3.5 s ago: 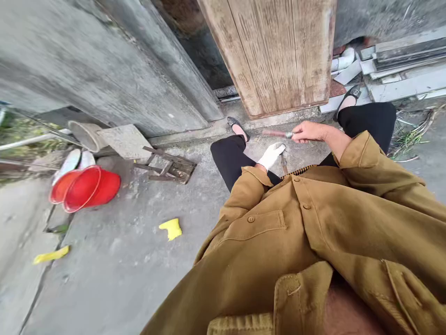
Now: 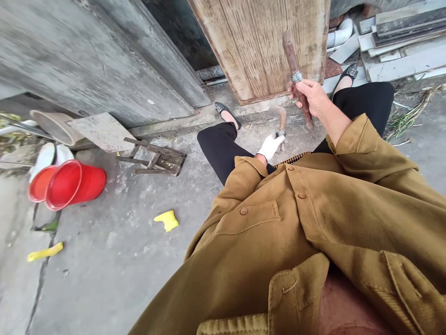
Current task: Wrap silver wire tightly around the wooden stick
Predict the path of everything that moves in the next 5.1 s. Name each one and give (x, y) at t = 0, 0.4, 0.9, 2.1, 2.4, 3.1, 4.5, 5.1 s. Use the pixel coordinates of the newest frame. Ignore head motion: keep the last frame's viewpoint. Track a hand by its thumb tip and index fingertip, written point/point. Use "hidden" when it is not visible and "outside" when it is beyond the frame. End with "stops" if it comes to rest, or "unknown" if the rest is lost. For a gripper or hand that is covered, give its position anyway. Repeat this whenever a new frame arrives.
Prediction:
long wooden stick wrapped with silver wire: (298, 79) (335, 65) (278, 114) (279, 121) (275, 119) (326, 69) (303, 140) (294, 130)
short bent wooden stick wrapped with silver wire: (281, 132) (273, 126) (303, 146) (303, 146) (297, 142) (284, 132) hidden hidden
left hand: (286, 138)/(285, 135) (266, 125)/(276, 125) (285, 135)/(284, 118) (290, 136)/(288, 135) unknown
right hand: (294, 85)/(291, 86) (330, 66)/(326, 69) (279, 122)/(282, 123) (281, 128)/(279, 131) (276, 126)/(276, 126) (323, 70)/(321, 74) (304, 147)/(308, 141) (296, 133)/(300, 132)

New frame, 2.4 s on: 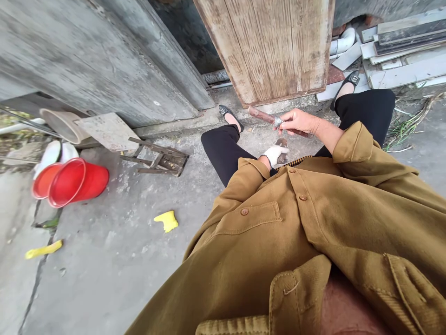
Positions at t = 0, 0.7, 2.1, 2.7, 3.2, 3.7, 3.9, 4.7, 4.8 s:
long wooden stick wrapped with silver wire: (278, 123) (328, 76) (305, 144) (296, 134) (316, 133) (278, 111) (278, 99) (271, 62) (268, 63)
short bent wooden stick wrapped with silver wire: (299, 145) (286, 136) hidden hidden hidden hidden hidden (288, 138) (288, 138)
right hand: (278, 129)/(278, 130) (325, 77)/(323, 81) (306, 151)/(309, 145) (298, 137)/(302, 136) (313, 144)/(315, 141) (280, 118)/(284, 121) (278, 107)/(279, 111) (268, 66)/(268, 76) (266, 66)/(266, 76)

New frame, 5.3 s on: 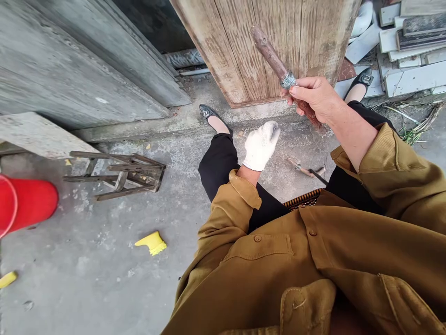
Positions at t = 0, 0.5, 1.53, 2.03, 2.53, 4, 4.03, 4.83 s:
long wooden stick wrapped with silver wire: (288, 82) (290, 81) (289, 83) (292, 79) (290, 81) (307, 150) (308, 152) (291, 129)
left hand: (278, 131)/(277, 127) (274, 128)/(276, 125) (279, 126)/(282, 127) (283, 126)/(277, 117) (279, 127)/(280, 124) (292, 146)/(291, 146) (292, 147)/(291, 147) (279, 125)/(284, 127)
right hand: (286, 90)/(283, 96) (288, 90)/(284, 95) (287, 91)/(285, 96) (289, 89)/(286, 95) (287, 89)/(285, 94) (312, 153)/(316, 150) (313, 158)/(318, 155) (293, 139)/(299, 141)

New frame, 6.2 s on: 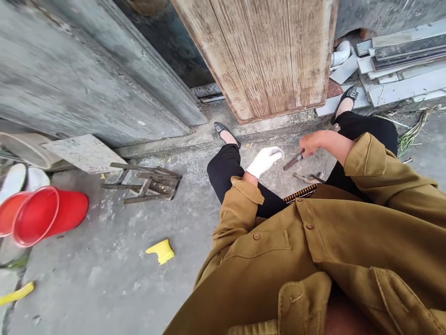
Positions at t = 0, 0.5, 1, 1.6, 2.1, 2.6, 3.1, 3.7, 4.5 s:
long wooden stick wrapped with silver wire: (302, 154) (301, 132) (291, 139) (302, 168) (303, 135) (292, 157) (299, 146) (288, 150) (293, 160)
left hand: (284, 156)/(283, 158) (291, 166)/(291, 169) (286, 155)/(283, 158) (288, 155)/(284, 160) (294, 162)/(292, 165) (284, 153)/(281, 154) (295, 165)/(294, 166) (288, 157)/(287, 161) (291, 158)/(289, 160)
right hand: (305, 158)/(308, 156) (303, 136)/(307, 139) (295, 147)/(296, 150) (307, 169)/(311, 169) (304, 138)/(308, 139) (296, 164)/(302, 163) (301, 149)/(305, 147) (293, 156)/(297, 158) (299, 166)/(304, 166)

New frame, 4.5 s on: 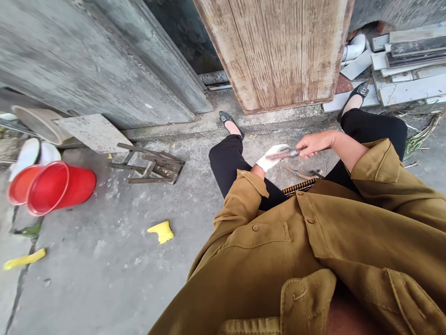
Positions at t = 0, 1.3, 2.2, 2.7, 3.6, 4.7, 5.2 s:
long wooden stick wrapped with silver wire: (294, 153) (303, 125) (302, 116) (303, 162) (307, 167) (289, 132) (308, 86)
short bent wooden stick wrapped with silver wire: (298, 173) (298, 173) (281, 164) (279, 157) (282, 168) (279, 153) (280, 156)
left hand: (292, 151)/(290, 153) (296, 155)/(295, 161) (292, 156)/(292, 162) (288, 148)/(286, 153) (296, 160)/(294, 162) (281, 151)/(281, 146) unknown
right hand: (299, 159)/(304, 160) (304, 131)/(307, 133) (301, 124)/(304, 127) (311, 165)/(313, 164) (313, 165)/(315, 163) (292, 143)/(293, 143) (306, 104)/(301, 99)

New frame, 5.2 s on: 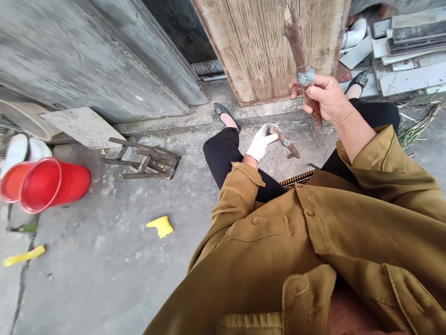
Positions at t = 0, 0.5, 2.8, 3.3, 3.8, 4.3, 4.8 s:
long wooden stick wrapped with silver wire: (305, 72) (300, 70) (309, 93) (354, 59) (268, 116) (398, 35) (376, 56)
short bent wooden stick wrapped with silver wire: (277, 148) (279, 151) (273, 143) (272, 133) (264, 149) (275, 132) (278, 131)
right hand: (303, 91)/(298, 87) (301, 86)/(291, 82) (311, 97)/(310, 94) (352, 79)/(345, 79) (276, 134)/(272, 134) (394, 43)/(389, 34) (366, 66)/(366, 66)

